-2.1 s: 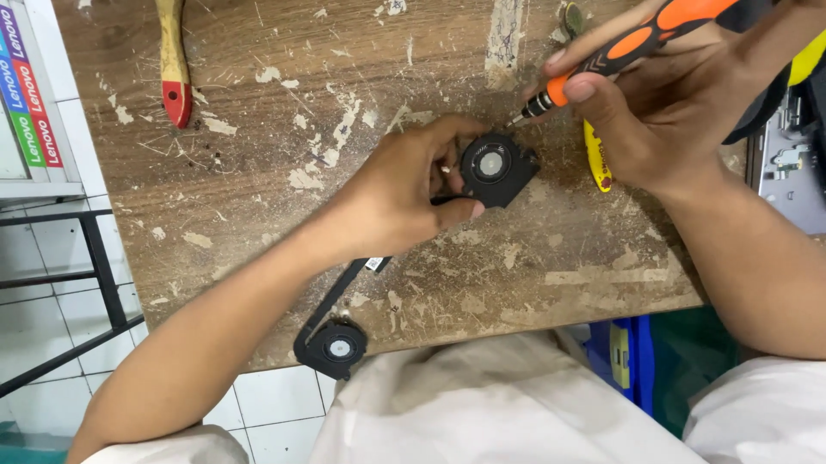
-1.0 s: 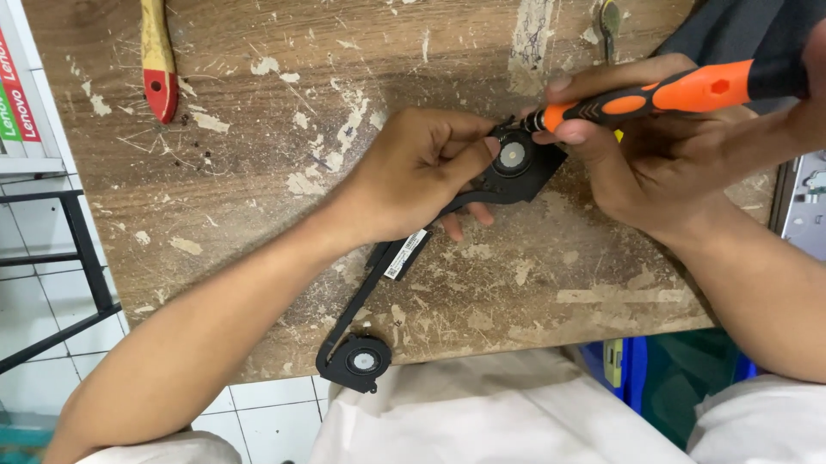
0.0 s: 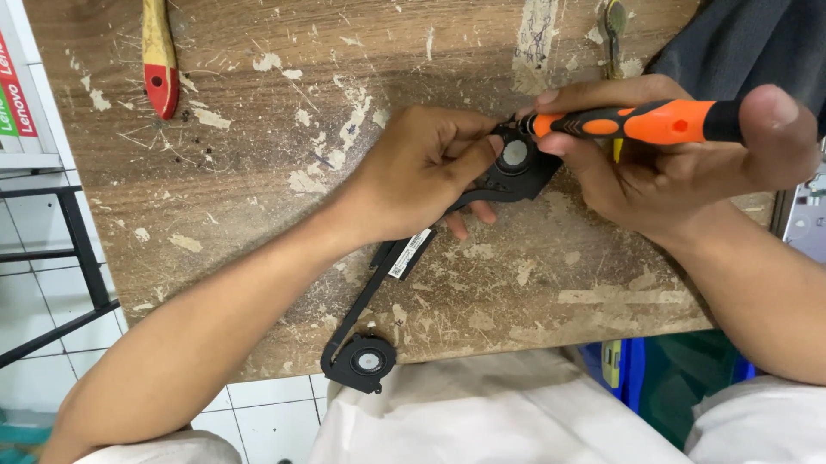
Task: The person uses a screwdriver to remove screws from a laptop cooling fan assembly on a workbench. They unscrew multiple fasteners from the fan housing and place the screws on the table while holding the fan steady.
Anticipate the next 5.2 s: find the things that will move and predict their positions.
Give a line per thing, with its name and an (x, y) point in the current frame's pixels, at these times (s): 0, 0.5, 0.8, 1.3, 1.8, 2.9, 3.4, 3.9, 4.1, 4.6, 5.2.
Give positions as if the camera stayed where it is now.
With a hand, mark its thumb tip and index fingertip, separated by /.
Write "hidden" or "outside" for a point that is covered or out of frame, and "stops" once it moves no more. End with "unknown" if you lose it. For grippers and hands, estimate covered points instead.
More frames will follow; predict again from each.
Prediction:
orange and black screwdriver: (635, 124) (609, 134) (586, 132) (559, 137) (555, 137) (547, 151) (575, 125) (565, 125) (560, 124) (564, 117) (553, 122)
left hand: (499, 153)/(518, 143) (499, 151)/(521, 147) (495, 158)/(516, 137) (493, 155)/(512, 145) (493, 156)/(513, 143) (491, 157)/(512, 162) (491, 160)/(513, 144) (495, 153)/(516, 146) (493, 154)/(511, 154) (492, 155)/(513, 155) (490, 152)/(512, 148)
right hand: (550, 137)/(750, 126) (536, 142)/(701, 132) (567, 139)/(667, 135) (539, 142)/(622, 134) (541, 141)/(637, 106) (541, 150)/(606, 146) (550, 135)/(669, 80) (516, 134)/(637, 90) (546, 135)/(609, 103) (545, 131)/(616, 83) (508, 136)/(611, 93)

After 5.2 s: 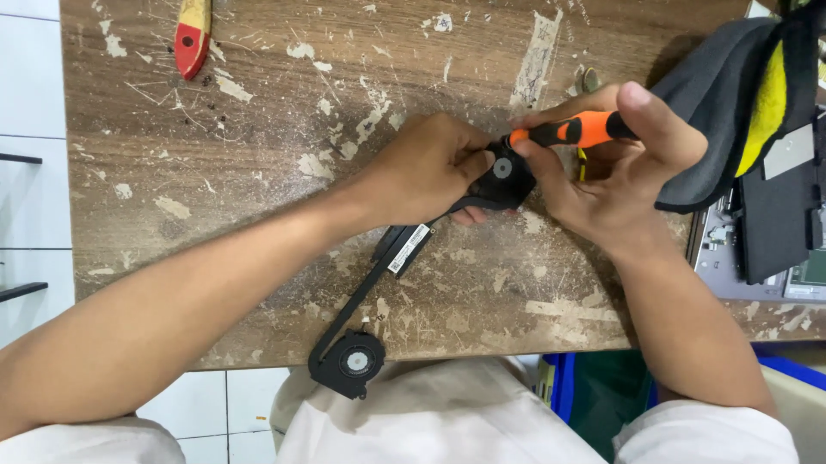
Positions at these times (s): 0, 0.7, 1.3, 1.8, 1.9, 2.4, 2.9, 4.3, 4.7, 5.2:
orange and black screwdriver: (569, 131) (574, 118) (574, 120) (578, 107) (576, 109) (565, 128) (588, 124) (581, 135) (567, 146) (555, 159)
right hand: (521, 145)/(629, 106) (519, 138)/(622, 81) (514, 138)/(619, 90) (532, 139)/(615, 76) (529, 143)/(616, 81) (512, 142)/(606, 100) (532, 135)/(645, 88) (518, 137)/(629, 111) (520, 155)/(603, 136) (526, 160)/(607, 143)

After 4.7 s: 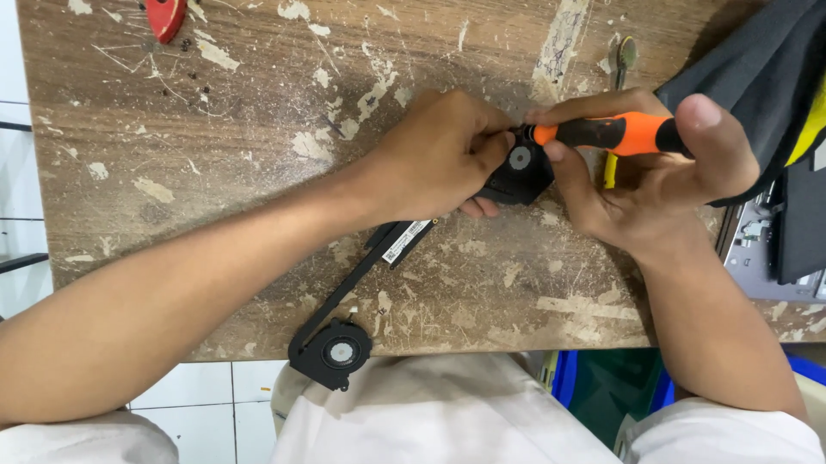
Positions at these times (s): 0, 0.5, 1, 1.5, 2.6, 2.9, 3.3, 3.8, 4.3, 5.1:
orange and black screwdriver: (607, 134) (591, 150) (602, 142) (687, 101) (688, 35) (692, 34) (724, 64) (724, 84) (699, 76) (694, 89)
left hand: (515, 149)/(525, 152) (512, 151)/(524, 156) (511, 166)/(524, 144) (520, 167)/(528, 148) (520, 171)/(521, 152) (518, 156)/(521, 151) (517, 160)/(523, 153) (516, 163)/(524, 150) (527, 154)/(535, 127) (547, 163)/(532, 159)
right hand: (545, 141)/(661, 126) (553, 147)/(670, 136) (546, 147)/(668, 141) (624, 98)/(819, 103) (640, 38)/(821, 26) (644, 38)/(823, 17) (659, 62)/outside (664, 86)/outside (646, 88)/(816, 40) (637, 94)/(813, 51)

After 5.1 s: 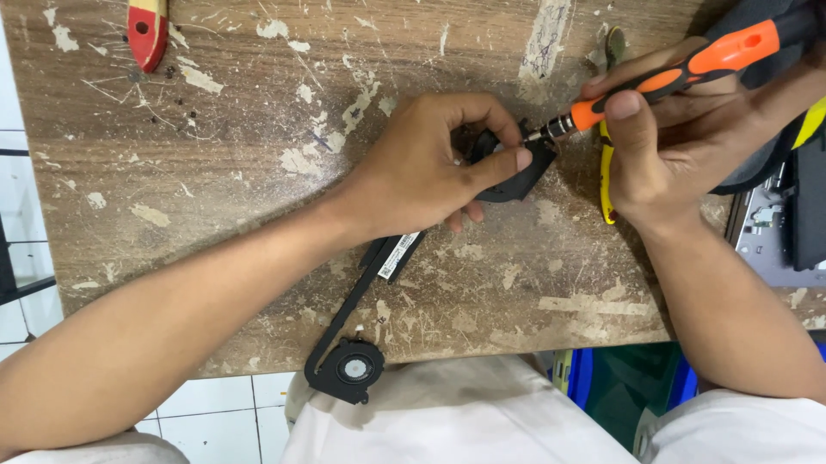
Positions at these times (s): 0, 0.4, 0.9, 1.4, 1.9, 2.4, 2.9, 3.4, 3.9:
orange and black screwdriver: (679, 75) (675, 75) (663, 67) (664, 66) (663, 68) (686, 67) (686, 71) (671, 94) (670, 96)
left hand: (531, 161)/(517, 157) (525, 159)/(514, 160) (522, 162)/(513, 165) (519, 163)/(516, 163) (523, 155)/(519, 159) (526, 153)/(522, 153) (525, 158)/(526, 152) (519, 145)/(524, 153) (517, 154)/(520, 158)
right hand: (622, 83)/(797, 29) (617, 85)/(794, 30) (619, 85)/(803, 29) (617, 85)/(804, 28) (611, 89)/(803, 33) (632, 85)/(795, 28) (634, 90)/(613, 109) (628, 108)/(618, 132) (621, 114)/(616, 118)

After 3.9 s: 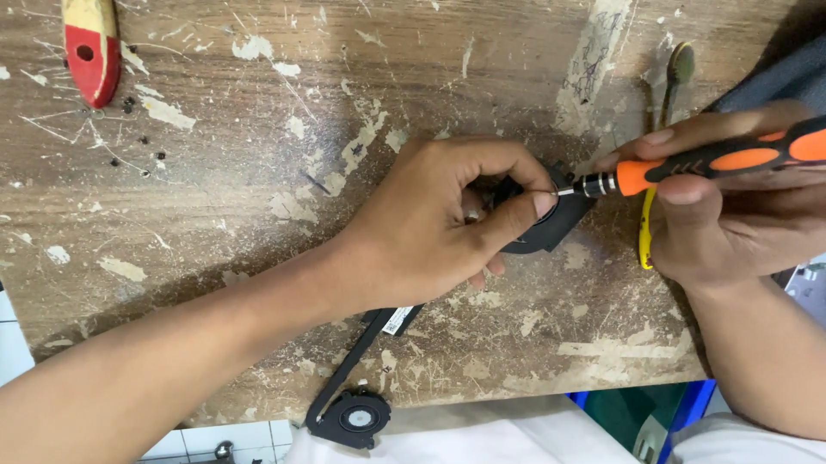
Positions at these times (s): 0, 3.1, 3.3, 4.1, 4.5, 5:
black dual-fan laptop cooling assembly: (395, 314) (393, 295) (398, 309) (412, 327) stops
orange and black screwdriver: (746, 156) hidden (688, 148) (714, 223) (717, 228) (699, 221)
left hand: (547, 217)/(549, 215) (535, 202)/(512, 177) (541, 217)/(533, 178) (551, 219)/(545, 198) (553, 226)/(548, 195) (554, 226)/(548, 191)

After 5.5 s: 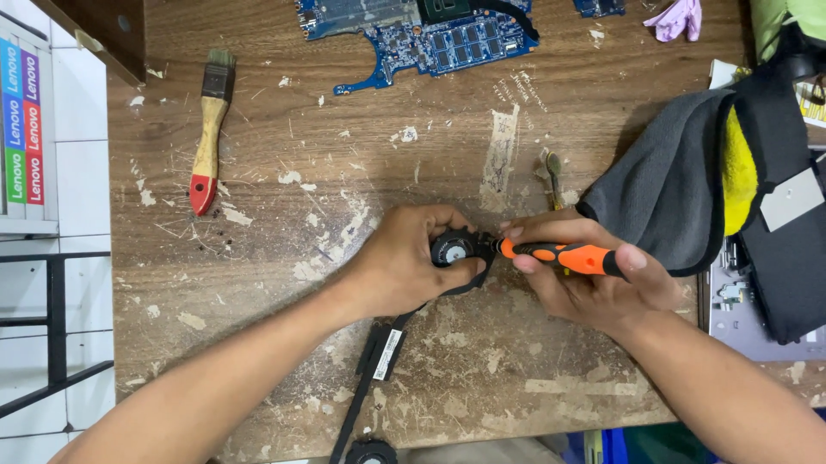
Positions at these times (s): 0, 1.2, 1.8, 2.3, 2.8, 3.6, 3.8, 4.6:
orange and black screwdriver: (559, 255) (537, 257) (537, 245) (536, 245) (535, 254) (539, 254) (540, 252) (537, 240)
right hand: (623, 255)/(528, 242) (522, 264)/(591, 254) (521, 254)/(596, 215) (519, 258)/(586, 208) (520, 264)/(584, 229) (517, 265)/(594, 235) (519, 261)/(543, 223) (509, 247)/(544, 231)

